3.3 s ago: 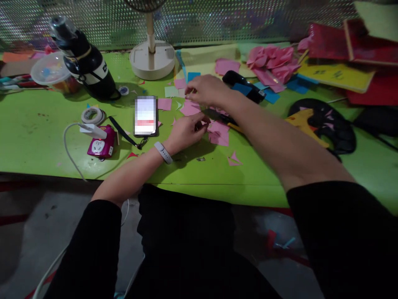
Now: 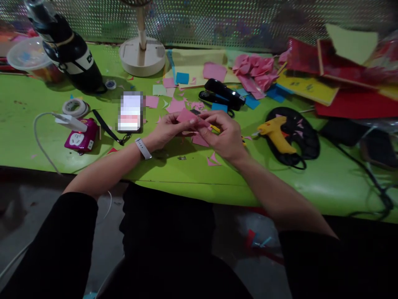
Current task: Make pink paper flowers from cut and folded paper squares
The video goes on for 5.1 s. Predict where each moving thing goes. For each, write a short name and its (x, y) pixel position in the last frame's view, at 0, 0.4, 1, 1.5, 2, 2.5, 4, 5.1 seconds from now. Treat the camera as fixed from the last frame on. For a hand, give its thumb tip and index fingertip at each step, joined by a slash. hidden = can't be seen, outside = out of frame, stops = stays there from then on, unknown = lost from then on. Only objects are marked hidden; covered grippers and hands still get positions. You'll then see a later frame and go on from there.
pink paper square: (188, 117) (188, 118) (188, 118) (190, 118) (193, 119) (197, 119) (201, 118) (197, 121)
left hand: (198, 119)/(196, 122) (198, 121)/(195, 122) (197, 120)/(195, 122) (198, 119)/(193, 121) (198, 120)/(192, 123) (201, 121)/(195, 126) (195, 120)/(185, 124) (195, 115)/(185, 122)
right hand: (194, 127)/(201, 128) (194, 126)/(200, 127) (194, 126)/(202, 126) (201, 120)/(207, 122) (202, 117)/(209, 127) (194, 126)/(199, 131) (202, 124)/(209, 127) unknown

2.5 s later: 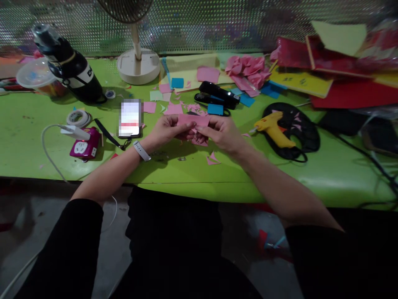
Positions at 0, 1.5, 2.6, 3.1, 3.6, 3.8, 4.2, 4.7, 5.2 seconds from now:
left hand: (197, 123)/(192, 128) (192, 122)/(183, 127) (191, 117)/(183, 124) (199, 125)/(194, 127) (196, 125)/(195, 126) (193, 117)/(192, 123) (199, 123)/(195, 125) (199, 126)/(198, 129) (201, 127)/(199, 129)
right hand: (191, 128)/(196, 132) (199, 125)/(206, 128) unknown

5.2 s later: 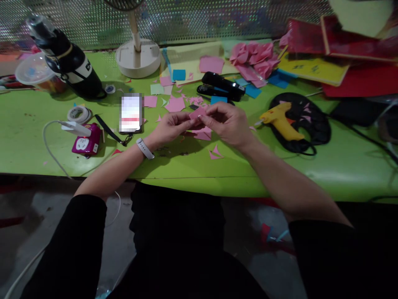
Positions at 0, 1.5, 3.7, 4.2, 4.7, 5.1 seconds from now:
pink paper square: (197, 116) (197, 121) (191, 114) (194, 118) (192, 113) (188, 109)
left hand: (203, 120)/(202, 123) (206, 126)/(202, 134) (197, 113)/(185, 121) (195, 118)/(189, 125) (196, 112)/(188, 122) (192, 110)/(185, 120)

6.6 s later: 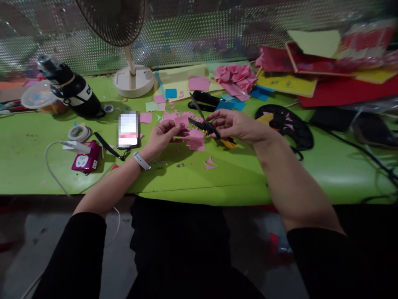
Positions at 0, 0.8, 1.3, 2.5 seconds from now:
black-handled scissors: (205, 124) (198, 127) stops
right hand: (209, 138)/(206, 122) (196, 140)/(200, 138) (196, 139)/(199, 140) (192, 142)/(200, 140)

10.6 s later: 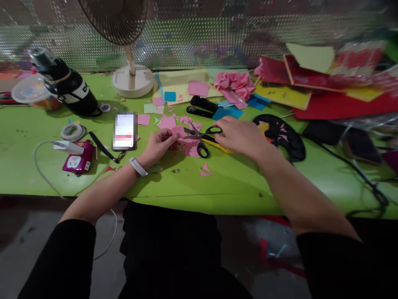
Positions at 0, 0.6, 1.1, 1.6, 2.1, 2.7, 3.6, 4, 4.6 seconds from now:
pink paper square: (178, 132) (177, 132) (175, 129) (173, 125) (174, 127) (175, 128) (175, 129) (174, 128) (176, 131)
black-handled scissors: (201, 136) (204, 134) (203, 127) (199, 133) (190, 139) stops
left hand: (180, 136)/(177, 140) (181, 134)/(176, 139) (177, 133)/(174, 138) (174, 128)/(173, 133) (176, 130)/(174, 135) (177, 131)/(174, 137) (177, 131)/(175, 136) (177, 132)/(175, 136) (179, 133)/(175, 139)
right hand: (216, 133)/(213, 129) (211, 133)/(214, 132) (210, 137)/(206, 132) (195, 147)/(199, 141) (188, 157)/(195, 149) stops

